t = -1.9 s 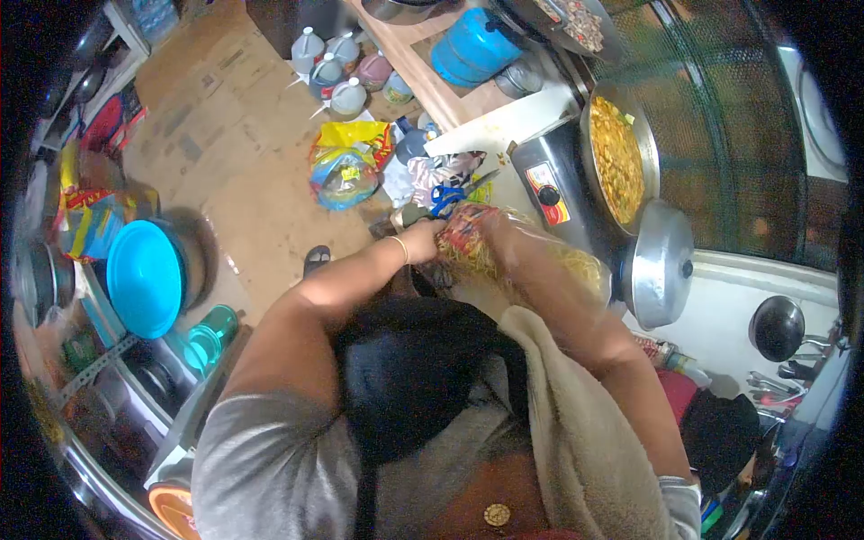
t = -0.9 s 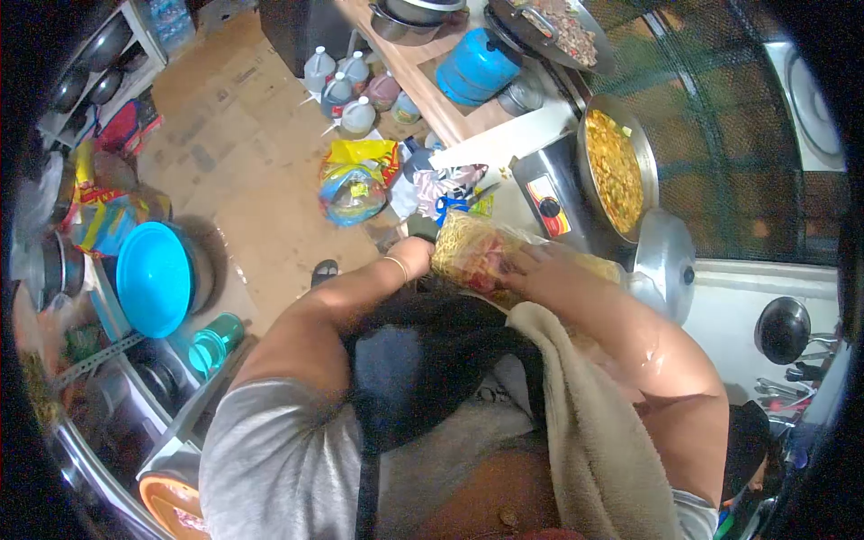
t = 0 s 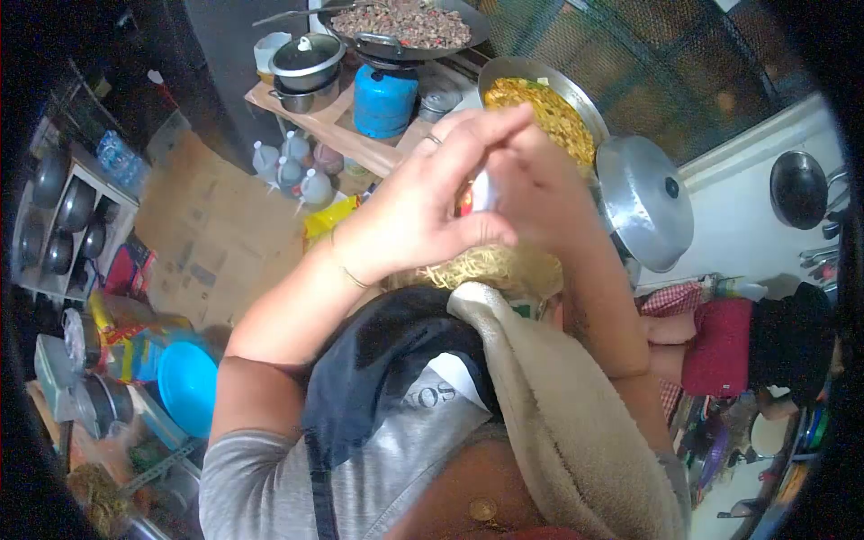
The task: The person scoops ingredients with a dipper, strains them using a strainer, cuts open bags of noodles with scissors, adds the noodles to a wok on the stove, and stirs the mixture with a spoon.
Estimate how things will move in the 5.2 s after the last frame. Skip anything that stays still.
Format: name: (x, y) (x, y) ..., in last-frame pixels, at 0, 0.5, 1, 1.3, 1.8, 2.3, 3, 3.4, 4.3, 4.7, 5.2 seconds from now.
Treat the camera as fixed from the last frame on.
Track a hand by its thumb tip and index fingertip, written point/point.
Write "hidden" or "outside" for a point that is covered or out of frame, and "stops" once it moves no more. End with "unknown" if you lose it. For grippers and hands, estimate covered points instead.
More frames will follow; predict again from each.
clear plastic noodle bag: (486, 270) (498, 220) (499, 213) (459, 228) (425, 219) (446, 229) (407, 82) (454, 40) (547, 70) (583, 61) (627, 58)
yellow noodles: (486, 270) (486, 241) (488, 220) (448, 234) (415, 221) (437, 230) (397, 110) (433, 64) (547, 70) (589, 68) (631, 83)
red and yellow noodle label: (473, 196) (495, 175) (357, 320) (332, 349) (330, 291) hidden hidden hidden hidden hidden hidden
left hand: (513, 235)/(517, 116) (450, 155)/(433, 147) (336, 290)/(328, 280) (330, 344)/(326, 338) (325, 284)/(320, 294) (335, 256)/(334, 255) (330, 237)/(356, 248) (282, 166)/(327, 150) (516, 50)/(505, 20) (604, 3)/outside (703, 41)/(713, 4)
right hand: (483, 158)/(483, 150) (546, 257)/(544, 243) (542, 250)/(544, 247) (531, 243)/(534, 237) (493, 224)/(499, 219) (523, 250)/(533, 223) (475, 79)/(481, 79) (614, 71)/(652, 34) (586, 98)/(562, 66) (606, 97)/(593, 61) (618, 132)/(596, 71)

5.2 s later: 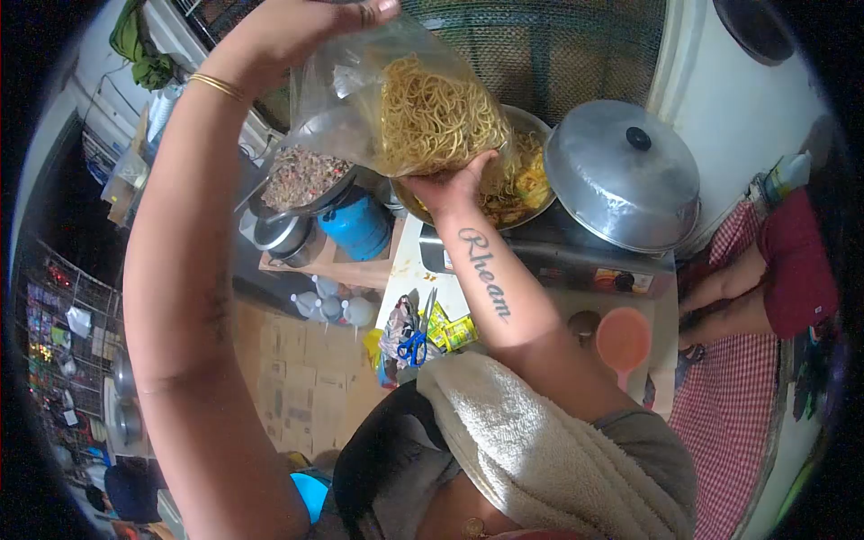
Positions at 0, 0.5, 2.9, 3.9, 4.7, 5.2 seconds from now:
clear plastic noodle bag: (405, 101) (423, 87) (480, 167) hidden hidden (503, 115)
yellow noodles: (435, 119) (443, 107) (468, 179) (455, 209) (462, 197) (462, 152)
long metal spoon: (583, 331) (583, 331) (583, 331) (563, 349) (570, 344) (476, 362)
left hand: (386, 13)/outside (356, 155)/(331, 73) (566, 381)/(566, 381) (556, 397)/(561, 393) (588, 394)/(592, 391) (490, 340)/(503, 339)
right hand: (506, 153)/(437, 113) (499, 146)/(433, 117) (497, 155)/(511, 131) (492, 157)/(511, 137) (498, 162)/(503, 126) (499, 137)/(505, 110)

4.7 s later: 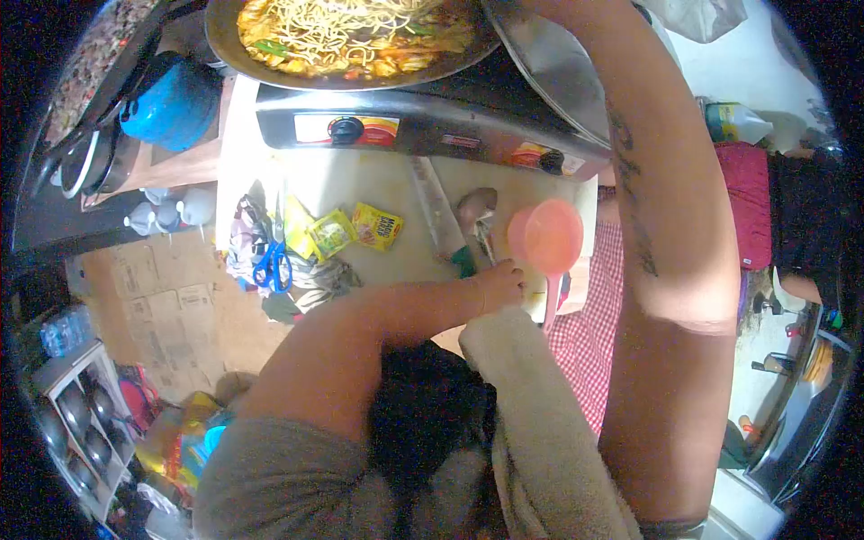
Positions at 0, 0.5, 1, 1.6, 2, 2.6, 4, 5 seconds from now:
yellow noodles: (344, 24) outside outside outside outside outside outside outside
long metal spoon: (483, 236) (375, 287) (213, 368) (193, 197) (210, 131) (190, 28) hidden outside
left hand: (510, 298)/(513, 293) (403, 284)/(420, 274) (194, 394)/(187, 374) (208, 336)/(218, 343) (216, 276)/(218, 245) (164, 146)/(146, 91) (214, 79)/(224, 91) (191, 22)/(205, 8)

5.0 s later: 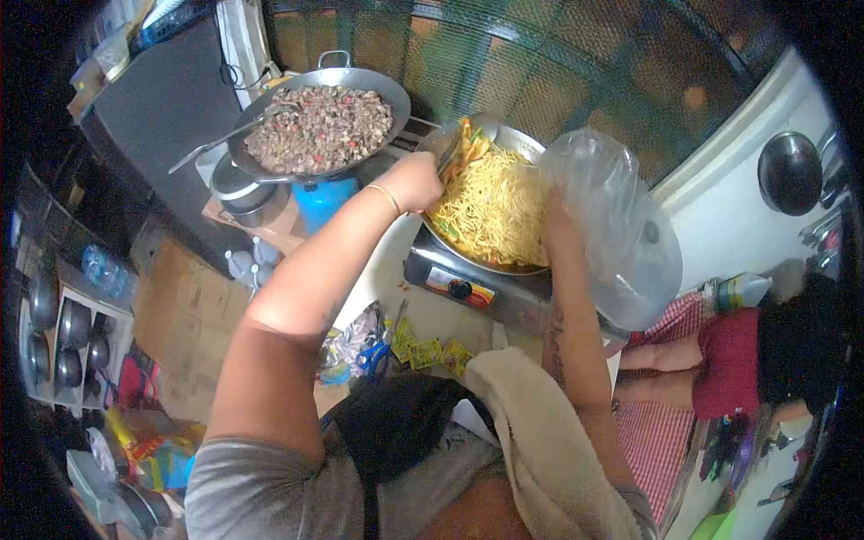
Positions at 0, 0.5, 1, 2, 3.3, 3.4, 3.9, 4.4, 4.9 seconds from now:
clear plastic noodle bag: (587, 196) (614, 178) (602, 193) (555, 105) (407, 278) (393, 297) (263, 348) (337, 376) (326, 332)
long metal spoon: (452, 146) (433, 175) (437, 173) (426, 204) (426, 204) (426, 204) (426, 204) hidden hidden
left hand: (428, 189)/(432, 182) (471, 228)/(475, 205) (469, 230)/(466, 204) (350, 312)/(341, 289) (403, 307)/(414, 269) (383, 317)/(385, 281) (257, 359)/(252, 347) (332, 382)/(330, 380) (305, 338)/(307, 335)
right hand: (551, 193)/(562, 183) (586, 153)/(571, 140) (567, 176)/(562, 164) (543, 150)/(538, 133) (427, 298)/(435, 266) (412, 305)/(413, 281) (320, 337)/(317, 326) (316, 343)/(307, 337) (343, 350)/(334, 338)

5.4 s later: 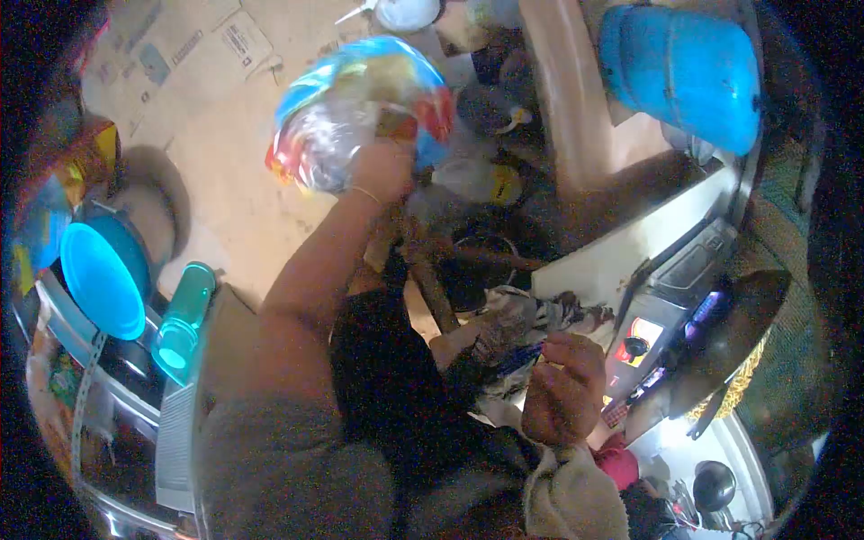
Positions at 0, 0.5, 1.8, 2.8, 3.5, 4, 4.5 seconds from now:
yellow noodles: (729, 389) (729, 389) (727, 368) (718, 327) stops
yellow and blue trash bag: (359, 115) (507, 176) hidden hidden hidden hidden hidden
long metal spoon: hidden hidden (754, 359) (749, 391) (752, 369) (756, 389) (754, 403)
large domed metal lid with black knob: (673, 426) (673, 426) (673, 426) (673, 426) (685, 435) (702, 486) (654, 509)
left hand: (408, 164)/(405, 150) (455, 184)/(443, 180) (718, 393)/(728, 375) (717, 427)/(720, 415) (713, 404)/(715, 392) (713, 423)/(716, 412) (723, 430)/(718, 425)
right hand: (532, 372)/(541, 372) (593, 459)/(605, 468) (709, 423)/(716, 416) (711, 456)/(714, 446) (699, 441)/(705, 438) (712, 481)/(718, 482) (633, 525)/(638, 532)

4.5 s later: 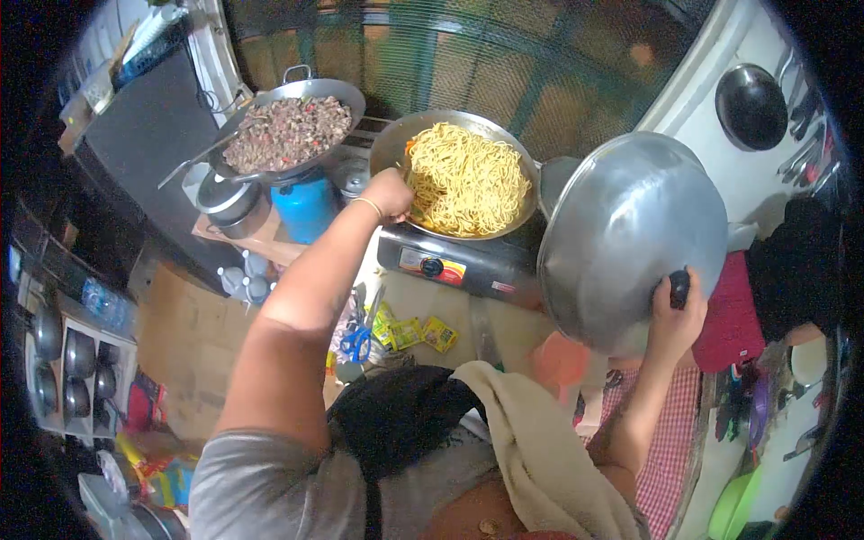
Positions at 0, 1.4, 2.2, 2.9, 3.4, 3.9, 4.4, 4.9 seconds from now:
long metal spoon: (406, 162) (435, 149) (434, 167) (420, 204) (441, 151) (416, 147) (424, 200) (443, 140)
large domed metal lid with black knob: (633, 243) (656, 345) (658, 345) (660, 342) (654, 337) (653, 322) (648, 326) (641, 326)
left hand: (406, 199)/(407, 205) (426, 167)/(431, 170) (418, 212)/(414, 207) (419, 197)/(418, 202) (423, 177)/(410, 178) (406, 180)/(394, 176) (400, 199)/(403, 205) (421, 172)/(414, 162)
right hand: (668, 281)/(691, 269) (674, 405)/(695, 399) (672, 406)/(695, 400) (672, 405)/(696, 399) (669, 398)/(694, 390) (669, 386)/(696, 378) (665, 391)/(691, 383) (660, 390)/(687, 381)

